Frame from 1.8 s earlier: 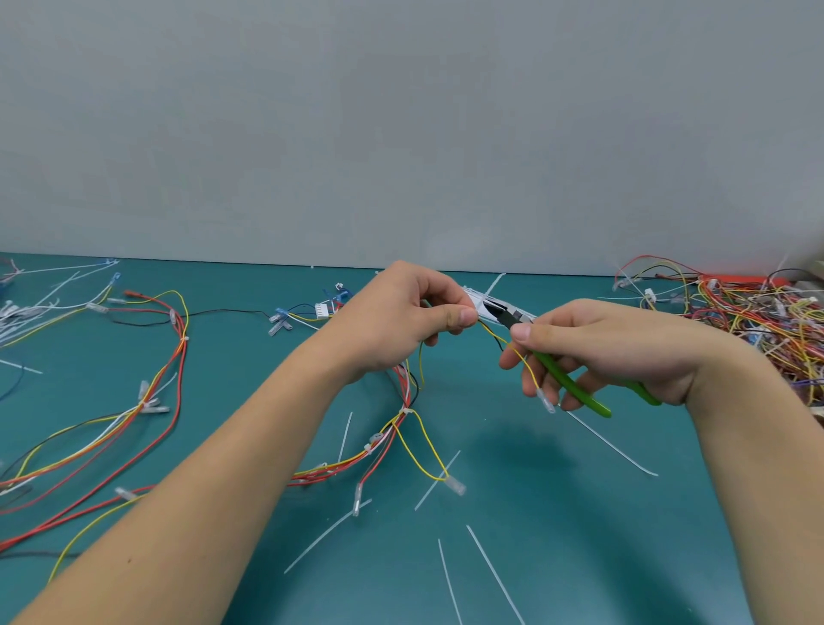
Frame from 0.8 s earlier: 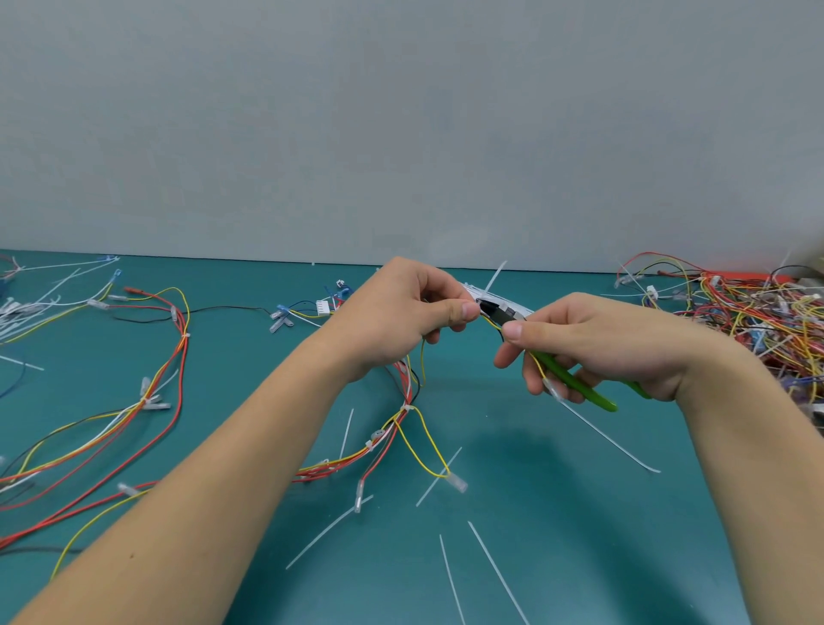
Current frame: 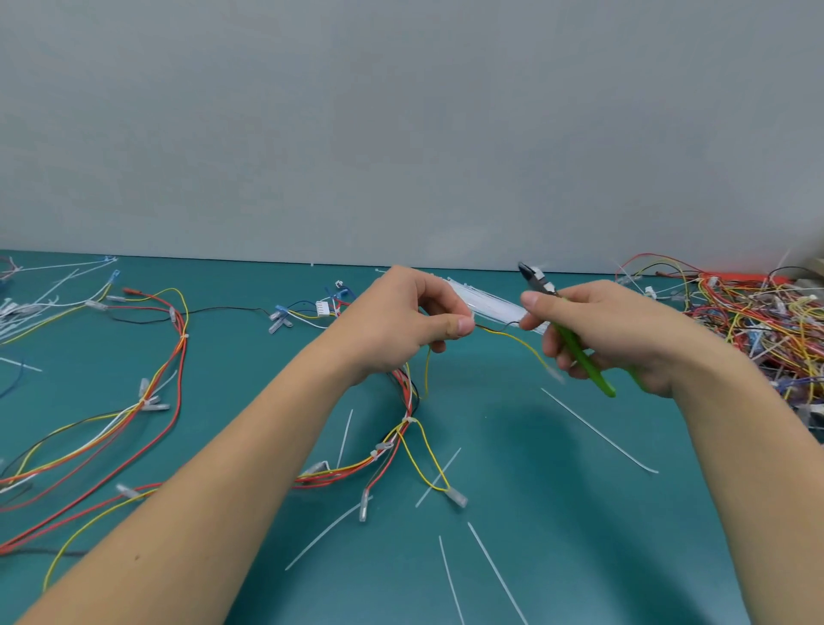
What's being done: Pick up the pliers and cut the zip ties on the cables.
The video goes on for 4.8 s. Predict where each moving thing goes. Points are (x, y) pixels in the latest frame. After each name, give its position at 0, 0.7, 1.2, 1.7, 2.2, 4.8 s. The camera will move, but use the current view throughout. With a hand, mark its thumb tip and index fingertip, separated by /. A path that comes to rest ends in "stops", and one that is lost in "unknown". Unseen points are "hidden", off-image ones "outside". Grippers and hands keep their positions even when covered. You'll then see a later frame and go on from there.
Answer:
green-handled pliers: (564, 329) (553, 304) (470, 346) (483, 379) (581, 347) (582, 373)
red, yellow and white cable bundle: (399, 428) (403, 433) (391, 421) (406, 415) (375, 390) (230, 330)
left hand: (469, 322)/(463, 327) (422, 380)/(372, 386) (402, 339)/(372, 322) (422, 355)/(398, 346) (398, 322)/(381, 287) (318, 358)/(287, 323)
right hand: (521, 292)/(523, 327) (529, 313)/(535, 325) (446, 376)/(458, 366) (456, 390)/(453, 388) (545, 336)/(537, 341) (545, 358)/(553, 370)

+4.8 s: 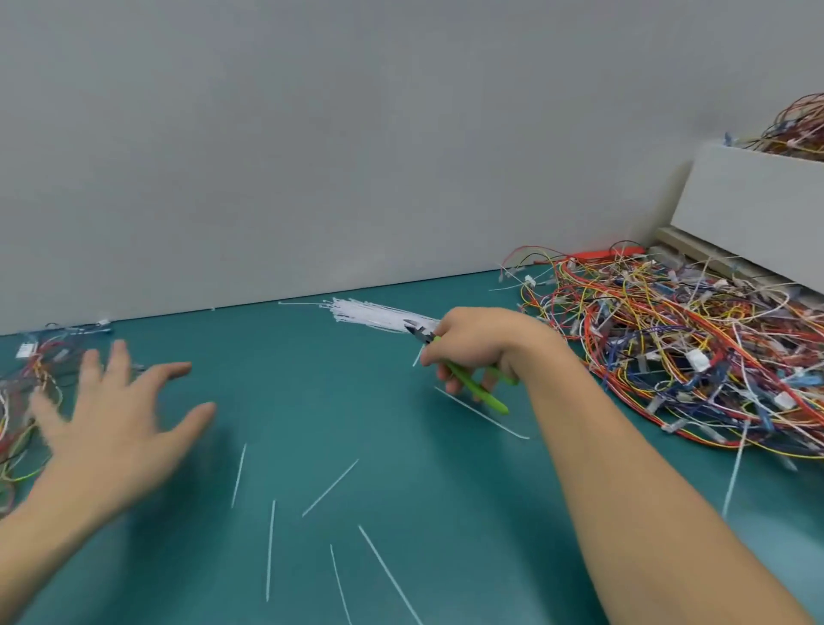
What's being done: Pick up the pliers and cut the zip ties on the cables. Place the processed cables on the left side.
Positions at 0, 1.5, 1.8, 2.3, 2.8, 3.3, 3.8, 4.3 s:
green-handled pliers: (458, 365) (510, 341) (496, 346) (489, 370) (490, 372) (493, 372) (488, 387) (458, 394)
white zip tie offcuts: (330, 487) (287, 395) (267, 390) stops
left hand: (207, 402)/(175, 374) (421, 405)/(391, 432) (447, 393)/(431, 358) (311, 477)/(327, 434) (321, 383)/(301, 398) (378, 355)/(397, 334) (424, 329)/(434, 310) (482, 456)/(485, 381)
right hand: (425, 359)/(436, 368) (483, 318)/(483, 329) (473, 325)/(472, 337) (460, 349)/(468, 361) (470, 357)/(482, 365) (476, 358)/(485, 362) (480, 376)/(481, 367) (452, 370)/(457, 371)

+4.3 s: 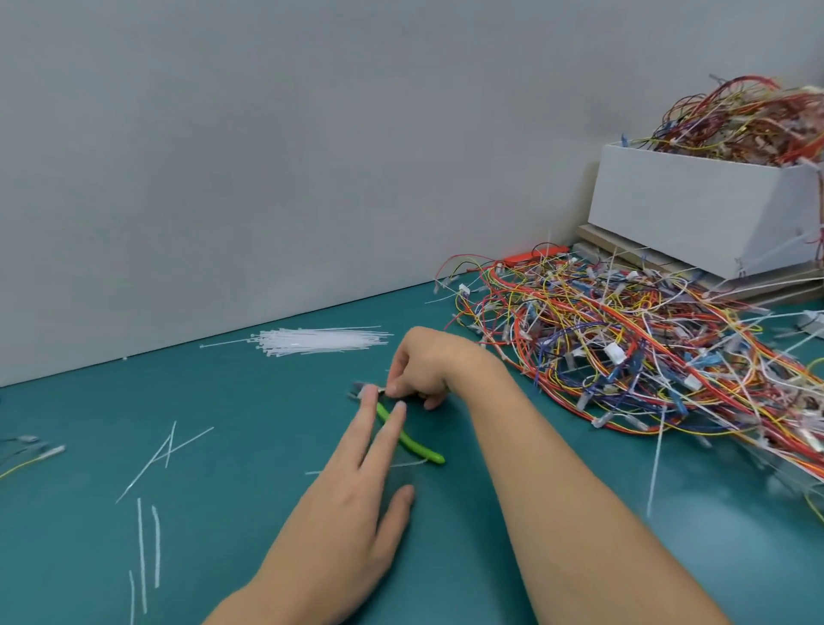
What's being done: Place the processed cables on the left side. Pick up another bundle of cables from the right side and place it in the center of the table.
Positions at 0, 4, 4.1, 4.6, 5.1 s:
green-handled pliers: (397, 417) (208, 510) stops
red and yellow cable bundle: hidden outside outside (123, 255) (83, 201)
long white zip tie offcut: (393, 466) outside outside outside hidden
left hand: (416, 485)/(412, 405) (121, 408)/(170, 397) (89, 420)/(138, 398) (27, 472)/(45, 450) (143, 582)/(93, 600)
right hand: (389, 392)/(393, 393) outside outside (138, 298)/(78, 265) (73, 216)/(24, 195)

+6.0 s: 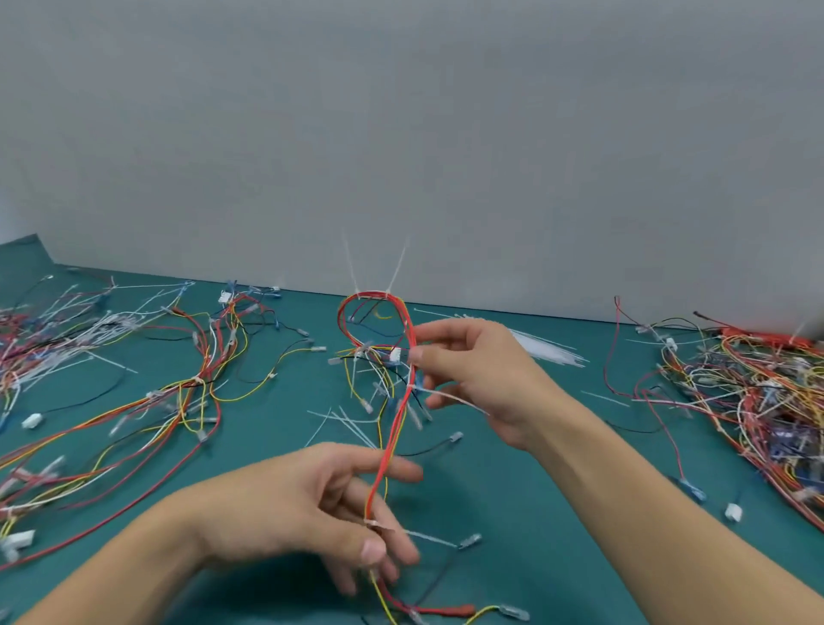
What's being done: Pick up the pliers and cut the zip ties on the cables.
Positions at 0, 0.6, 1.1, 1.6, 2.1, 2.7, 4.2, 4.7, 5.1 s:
green-handled pliers: (573, 441) (573, 441) (573, 441) (564, 438) (533, 417) (484, 480) (475, 484) (470, 481) (468, 471)
red and yellow cable bundle: (411, 361) (305, 390) (299, 388) (304, 384) (319, 386) (341, 423) (341, 427) (337, 426) (335, 419)
left hand: (389, 549)/(423, 482) (357, 401)/(370, 418) (364, 451)/(383, 435) (361, 429)/(366, 408) (380, 446)/(387, 408) (430, 495)/(433, 475) (424, 507)/(425, 487) (430, 506)/(429, 490) (432, 491)/(430, 479)
right hand: (409, 362)/(406, 348) (536, 432)/(577, 418) (638, 403)/(623, 397) (541, 439)/(585, 436) (567, 394)/(517, 398) (455, 479)/(459, 494) (437, 478)/(436, 498) (440, 478)/(434, 490) (436, 460)/(439, 478)

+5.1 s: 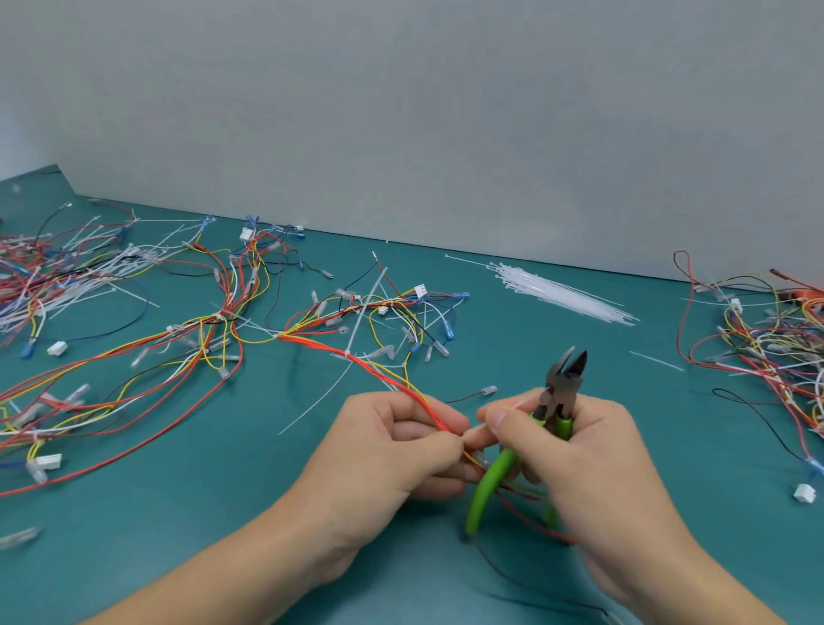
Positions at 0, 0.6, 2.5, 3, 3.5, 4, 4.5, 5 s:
green-handled pliers: (538, 432) (573, 394) hidden hidden (500, 472) (549, 404) (561, 392) (522, 407)
red and yellow cable bundle: (363, 363) (349, 326) (365, 308) (365, 313) (368, 313) (395, 323) (482, 368) (445, 407)
left hand: (467, 447)/(464, 434) (427, 364)/(431, 355) (427, 376)/(436, 369) (427, 380)/(438, 380) (429, 382)/(439, 377) (458, 414)/(468, 411) (491, 520)/(507, 526) (451, 402)/(453, 396)
right hand: (475, 414)/(477, 434) (584, 389)/(515, 350) unknown

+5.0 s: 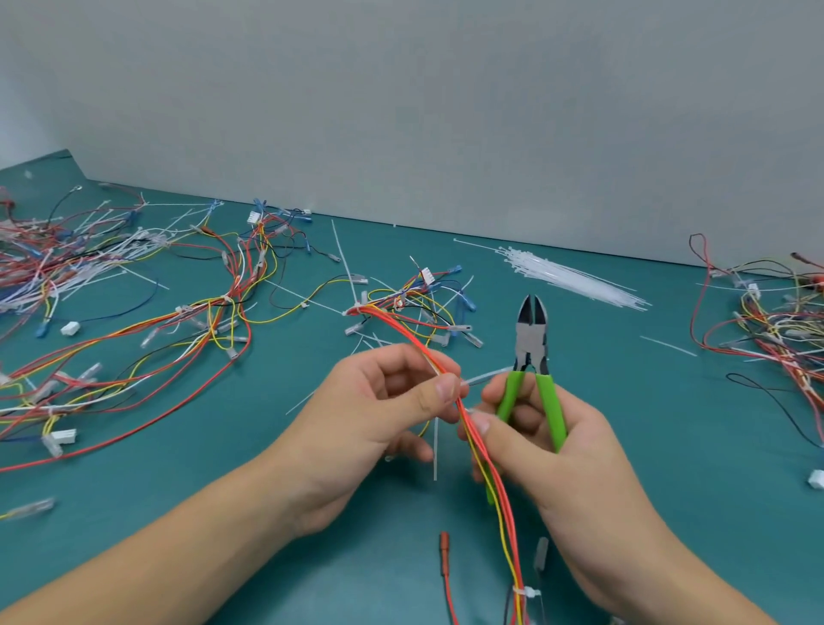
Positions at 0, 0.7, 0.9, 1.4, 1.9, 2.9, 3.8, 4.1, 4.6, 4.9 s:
green-handled pliers: (529, 387) (526, 451) (538, 455) (533, 455) (530, 454) (523, 395) (484, 448) (546, 388) (505, 452) (502, 453)
red and yellow cable bundle: (451, 387) (436, 375) (440, 380) (444, 385) (442, 386) (461, 392) (436, 380) (389, 383) (425, 397) (426, 398)
left hand: (457, 381)/(460, 376) (429, 355)/(440, 346) (437, 365)/(447, 353) (441, 372)/(454, 356) (437, 377)/(452, 344) (415, 326)/(441, 343) (399, 310)/(405, 315) (387, 312)/(380, 310) (430, 355)/(426, 345) (435, 358)/(429, 348)
right hand: (470, 424)/(480, 406) (524, 384)/(438, 464) (531, 378)/(440, 457) (516, 394)/(443, 470) (504, 411)/(430, 443) (469, 447)/(468, 407) (447, 507)/(446, 482) (503, 408)/(488, 385) (492, 433)/(425, 449) (489, 434)/(421, 456)

